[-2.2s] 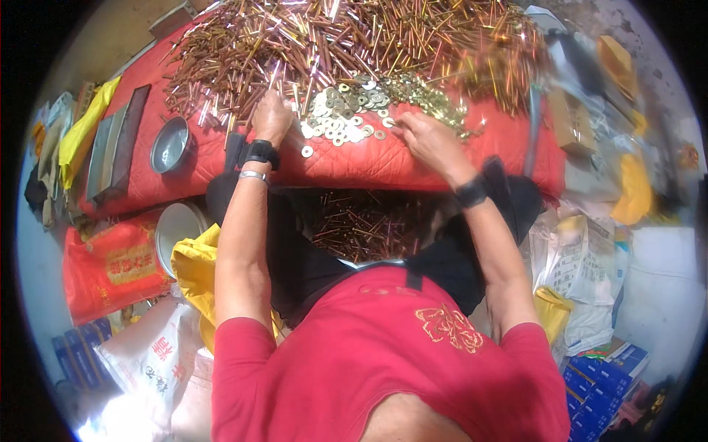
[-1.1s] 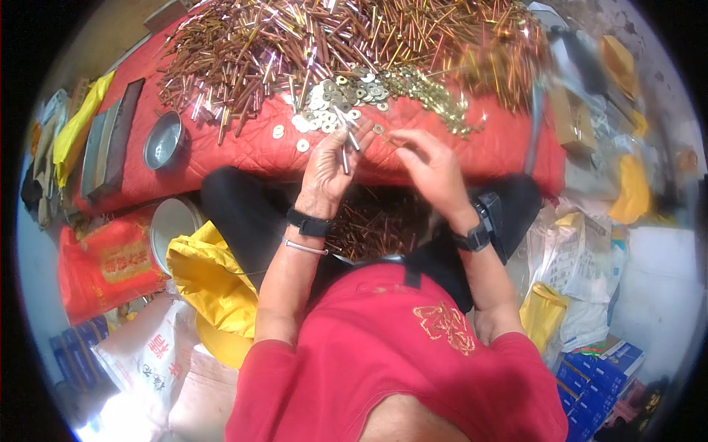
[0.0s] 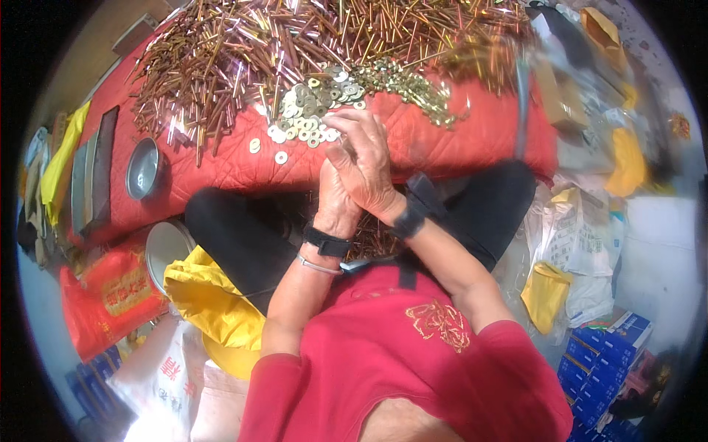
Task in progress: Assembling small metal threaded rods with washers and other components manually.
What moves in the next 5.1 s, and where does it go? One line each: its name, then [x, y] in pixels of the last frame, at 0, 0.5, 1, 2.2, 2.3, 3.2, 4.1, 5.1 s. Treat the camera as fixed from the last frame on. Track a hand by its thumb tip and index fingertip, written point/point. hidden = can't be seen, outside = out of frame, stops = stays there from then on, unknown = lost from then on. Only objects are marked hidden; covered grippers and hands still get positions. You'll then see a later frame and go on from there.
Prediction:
copper-colored metal sleeve: hidden [331, 158] [354, 167] [373, 162] [374, 163] [371, 164] [361, 172] hidden
copper-colored metal sleeve: hidden hidden [340, 155] [348, 158] [350, 159] [348, 160] [344, 160] [341, 132]
threaded brass rod: hidden [330, 186] [367, 149] hidden hidden hidden hidden hidden
small brass nut: hidden hidden [375, 138] [386, 148] [385, 152] [382, 151] hidden hidden
left hand: [341, 142]/[352, 136] [323, 143]/[342, 139] [347, 158]/[354, 167] [361, 166]/[362, 174] [362, 166]/[364, 174] [361, 165]/[365, 173] [353, 166]/[359, 177] [348, 141]/[347, 136]
right hand: [335, 142]/[335, 120] [406, 99]/[406, 96] [380, 139]/[375, 131] [389, 134]/[383, 126] [384, 135]/[379, 120] [379, 139]/[375, 115] [375, 144]/[366, 130] [427, 63]/[423, 60]

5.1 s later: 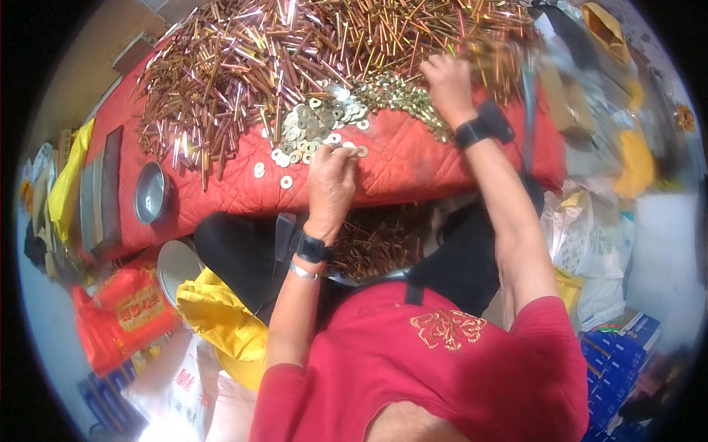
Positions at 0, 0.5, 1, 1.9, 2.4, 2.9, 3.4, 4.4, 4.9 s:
copper-colored metal sleeve: [345, 151] [333, 160] [344, 179] [367, 169] [340, 175] [360, 179] [379, 183] [383, 186] [386, 186]
threaded brass rod: hidden [401, 140] [395, 151] [384, 173] [341, 157] [367, 163] [388, 172] hidden hidden
left hand: [353, 161]/[352, 155] [344, 155]/[350, 155] [334, 168]/[341, 160] [350, 166]/[351, 160] [335, 166]/[351, 164] [357, 173]/[371, 175] [377, 185]/[386, 188] stops
right hand: [430, 74]/[425, 71] [411, 143]/[407, 136] [381, 135]/[382, 131] [386, 163]/[383, 156] [420, 113]/[426, 110] [406, 135]/[401, 131] [400, 160]/[396, 159] [392, 168]/[385, 156] [390, 163]/[384, 137]

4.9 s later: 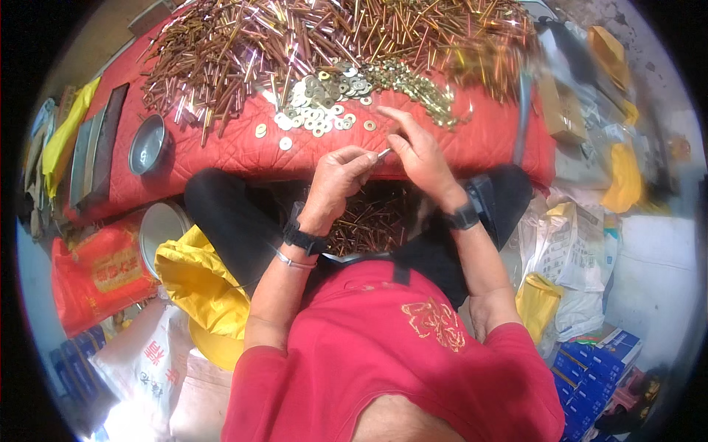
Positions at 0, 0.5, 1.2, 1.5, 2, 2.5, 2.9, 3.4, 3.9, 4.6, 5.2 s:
copper-colored metal sleeve: [382, 155] [376, 153] [369, 156] [372, 158] [370, 181] hidden hidden hidden hidden hidden hidden
copper-colored metal sleeve: hidden hidden hidden hidden hidden hidden hidden [328, 138] [339, 132] [341, 129] [340, 139]
copper-colored metal sleeve: hidden hidden hidden hidden hidden hidden hidden [301, 117] [316, 120] [319, 124] hidden
threaded brass rod: hidden hidden hidden hidden hidden hidden [381, 123] [384, 124] [387, 125] [367, 142] [349, 125]
left hand: [372, 157]/[377, 161] [369, 155]/[374, 158] [369, 155]/[373, 160] [368, 157]/[371, 163] [354, 144]/[355, 143] [290, 89]/[269, 90] [272, 84]/[274, 88] [313, 121]/[316, 118] [325, 131]/[328, 132] [330, 124]/[339, 113] [350, 138]/[357, 131]
right hand: [388, 135]/[385, 112] [383, 138]/[382, 114] [383, 141]/[377, 121] [380, 138]/[375, 122] [399, 105]/[398, 100] [417, 49]/[427, 53] [391, 123]/[388, 114] [372, 115]/[372, 117] [394, 128]/[386, 120] [373, 149]/[369, 135] [350, 127]/[354, 110]

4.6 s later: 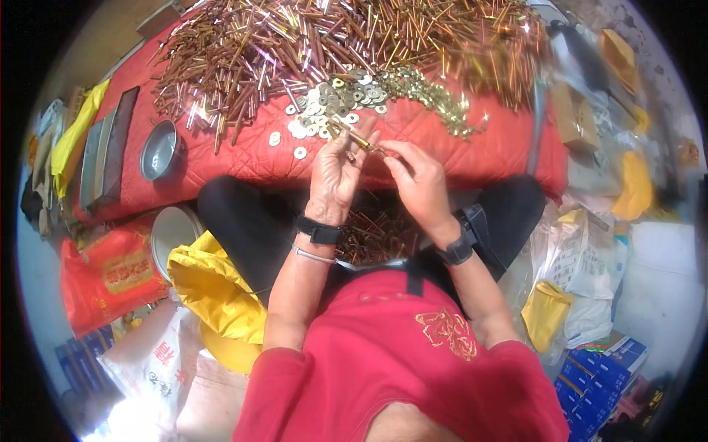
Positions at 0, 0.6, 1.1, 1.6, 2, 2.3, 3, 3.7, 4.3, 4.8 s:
copper-colored metal sleeve: [356, 138] [356, 148] [349, 149] [376, 156] [373, 166] [387, 165] [388, 160] [388, 160] [385, 167] [386, 167]
copper-colored metal sleeve: [334, 133] hidden hidden [355, 149] [358, 151] [360, 155] stops
threaded brass rod: [383, 152] [364, 135] [352, 124] [385, 143] [390, 152] hidden hidden hidden hidden hidden
left hand: [345, 133]/[354, 122] [365, 147]/[372, 140] [341, 140]/[355, 145] [371, 151]/[378, 163] [371, 156]/[377, 172] stops
right hand: [389, 160]/[385, 146] [366, 138]/[370, 121] [429, 107]/[426, 103] [401, 136]/[399, 131] [400, 144]/[398, 139] [399, 149]/[402, 151] [399, 137]/[394, 114] [399, 138]/[396, 114] [391, 149]/[387, 131] [391, 152]/[385, 143]

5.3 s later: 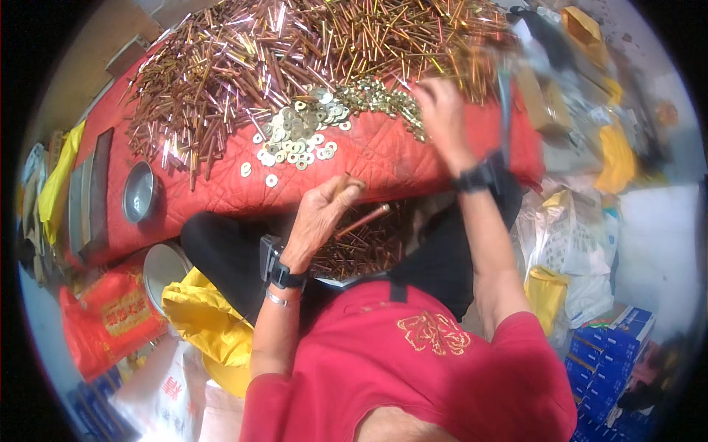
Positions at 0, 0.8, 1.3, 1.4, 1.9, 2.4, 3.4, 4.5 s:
copper-colored metal sleeve: [354, 182] [319, 171] [299, 165] [304, 174] [315, 169] [317, 159] [335, 174] [350, 178]
threaded brass rod: hidden [380, 142] [360, 138] [356, 136] [361, 143] [367, 153] [352, 185] [357, 168]
left hand: [355, 187]/[361, 188] [335, 165]/[337, 150] [310, 157]/[320, 157] [300, 164]/[316, 166] [304, 163]/[313, 155] [316, 159]/[326, 152] [317, 157]/[330, 154] [347, 177]/[352, 177]
right hand: [416, 89]/[422, 85] [395, 150]/[392, 143] [370, 139]/[364, 135] [365, 138]/[363, 134] [364, 132]/[360, 130] [377, 159]/[368, 146] [378, 115]/[377, 114] [366, 161]/[365, 155]

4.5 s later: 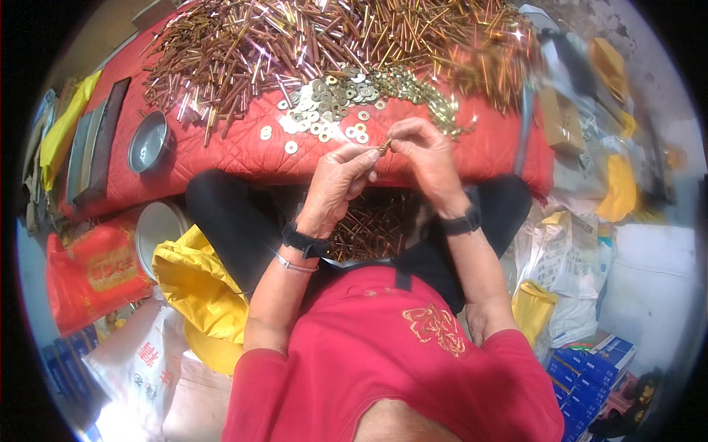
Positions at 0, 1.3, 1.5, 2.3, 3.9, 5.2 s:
left hand: [374, 153]/[378, 154] [375, 158]/[378, 164] [374, 157]/[377, 164] [377, 160]/[380, 166] [286, 85]/[288, 81] [314, 120]/[321, 115]
right hand: [395, 141]/[395, 135] [387, 144]/[386, 115] [386, 143]/[385, 115] [390, 144]/[388, 121] [401, 127]/[400, 118] [374, 135]/[371, 133]

